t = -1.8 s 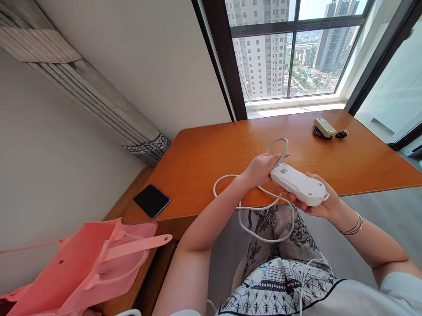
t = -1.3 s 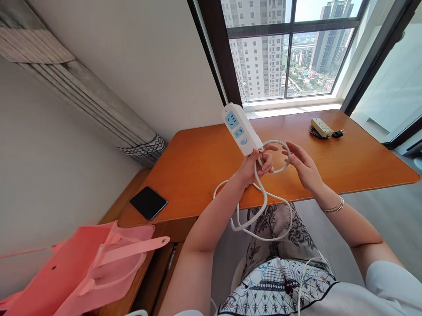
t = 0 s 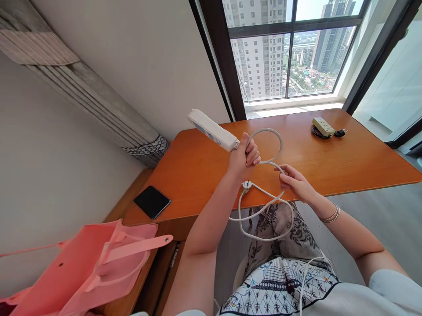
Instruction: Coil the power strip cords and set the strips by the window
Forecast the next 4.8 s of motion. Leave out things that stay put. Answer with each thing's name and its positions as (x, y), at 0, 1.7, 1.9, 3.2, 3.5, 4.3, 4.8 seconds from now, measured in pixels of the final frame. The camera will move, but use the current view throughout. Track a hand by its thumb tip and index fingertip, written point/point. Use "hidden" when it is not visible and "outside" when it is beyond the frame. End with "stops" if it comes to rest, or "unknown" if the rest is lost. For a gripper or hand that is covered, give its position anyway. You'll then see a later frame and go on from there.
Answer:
white power strip with cord: (215, 132) (262, 143) (252, 139) (247, 129) (248, 131) (263, 130) (240, 129)
left hand: (244, 123)/(247, 152) (279, 160)/(274, 164) (277, 160)/(270, 168) (278, 149)/(275, 159) (273, 143)/(275, 160) (285, 157)/(275, 162) (262, 129)/(255, 153)
right hand: (276, 177)/(273, 175) (268, 172)/(274, 164) (276, 156)/(281, 140) (283, 152)/(281, 154) (283, 151)/(279, 153) (279, 150)/(279, 157) (290, 156)/(274, 157)

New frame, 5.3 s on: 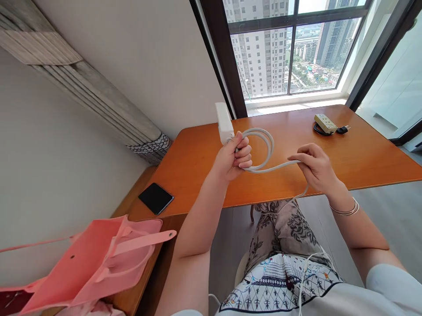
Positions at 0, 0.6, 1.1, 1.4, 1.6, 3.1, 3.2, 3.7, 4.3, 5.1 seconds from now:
white power strip with cord: (226, 125) (268, 142) (258, 133) (254, 134) (255, 133) (281, 142) (281, 141) (279, 134) (266, 140) (230, 135)
left hand: (242, 124)/(237, 148) (286, 162)/(273, 168) (284, 160)/(274, 163) (279, 157)/(273, 163) (281, 157)/(273, 163) (283, 161)/(276, 165) (282, 160)/(277, 164) (278, 152)/(273, 160) (278, 161)/(277, 159) (248, 136)/(249, 143)
right hand: (296, 158)/(288, 158) (306, 156)/(284, 142) (275, 153)/(276, 153) (291, 158)/(274, 152) (284, 154)/(273, 149) (279, 142)/(285, 155) (278, 142)/(284, 154) (291, 149)/(283, 156) (289, 148)/(289, 162) (294, 150)/(290, 150)

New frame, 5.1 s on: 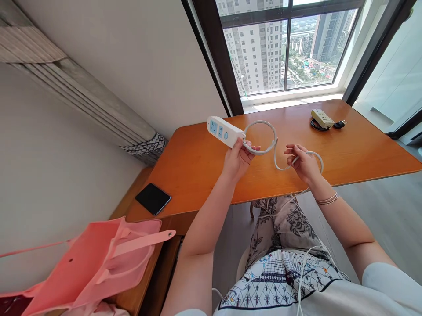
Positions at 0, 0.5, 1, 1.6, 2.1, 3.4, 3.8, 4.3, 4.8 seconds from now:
white power strip with cord: (226, 133) (238, 127) (227, 124) (241, 134) (242, 132) (202, 97) (247, 120) (258, 119) (277, 123)
left hand: (244, 133)/(246, 140) (240, 130)/(245, 141) (246, 137)/(242, 143) (251, 138)/(252, 143) (258, 141)/(260, 143) (215, 107)/(224, 120) (249, 132)/(246, 144) (269, 137)/(261, 146) (279, 148)/(275, 148)
right hand: (291, 146)/(287, 147) (269, 170)/(260, 157) (264, 170)/(265, 179) (268, 161)/(262, 162) (269, 163)/(274, 174) (259, 213)/(255, 211) (291, 154)/(285, 148) (282, 144)/(275, 139) (283, 146)/(283, 138)

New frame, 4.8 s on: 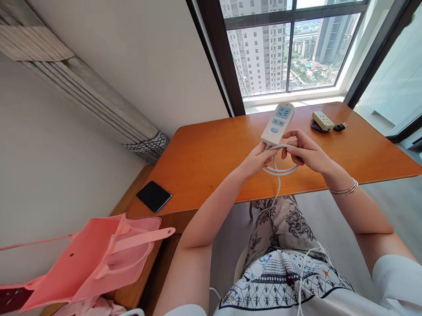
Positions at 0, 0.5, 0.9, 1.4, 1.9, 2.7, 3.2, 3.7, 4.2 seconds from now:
white power strip with cord: (278, 125) (275, 119) (274, 128) (267, 123) (263, 120) (227, 108) (261, 118) (266, 112) (269, 112)
left hand: (279, 149)/(275, 149) (278, 140)/(277, 152) (279, 136)/(272, 158) (275, 135)/(276, 152) (266, 128)/(270, 150) (230, 112)/(239, 134) (270, 130)/(266, 151) (279, 142)/(274, 146) (284, 142)/(276, 152)
right hand: (283, 148)/(283, 139) (284, 146)/(282, 138) (282, 145)/(282, 135) (284, 140)/(283, 137) (292, 134)/(284, 136) (311, 142)/(306, 138) (279, 151)/(277, 126) (286, 149)/(276, 142) (283, 148)/(284, 142)

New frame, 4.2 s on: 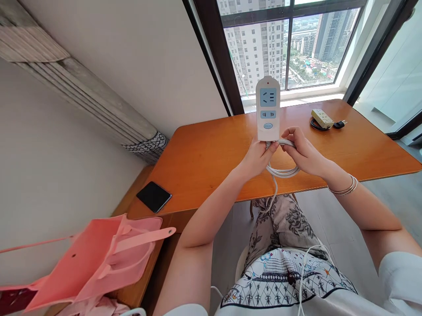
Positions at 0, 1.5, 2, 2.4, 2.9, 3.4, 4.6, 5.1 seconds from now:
white power strip with cord: (268, 111) (245, 111) (260, 108) (263, 106) (258, 107) (238, 106) (250, 124) (254, 125)
left hand: (283, 141)/(276, 151) (264, 128)/(254, 145) (277, 140)/(266, 151) (276, 141)/(270, 149) (277, 139)/(270, 150) (262, 125)/(256, 142) (267, 144)/(262, 155) (274, 149)/(268, 158)
right hand: (282, 146)/(283, 140) (302, 137)/(299, 133) (277, 149)/(269, 128) (276, 147)/(270, 145) (274, 147)/(268, 136) (297, 149)/(291, 152) (276, 162)/(281, 166) (279, 154)/(286, 153)

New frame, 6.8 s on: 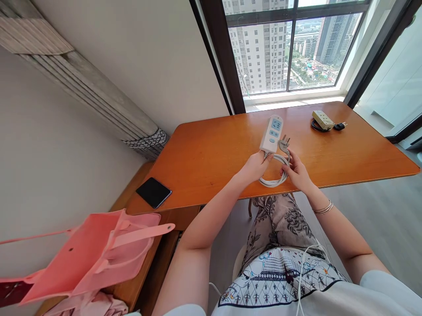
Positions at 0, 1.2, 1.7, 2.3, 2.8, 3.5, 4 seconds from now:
white power strip with cord: (272, 135) (282, 141) (298, 151) (293, 158) (305, 150) (356, 138) (356, 139)
left hand: (274, 155)/(271, 155) (267, 155)/(271, 147) (280, 164)/(273, 163) (272, 173)/(275, 164) (279, 162)/(273, 160) (265, 164)/(264, 163) (266, 165)/(266, 165)
right hand: (280, 166)/(283, 149) (283, 163)/(283, 152) (283, 165)/(287, 167) (290, 161)/(286, 162) (301, 149)/(300, 151) (354, 136)/(353, 140) (359, 142)/(372, 143)

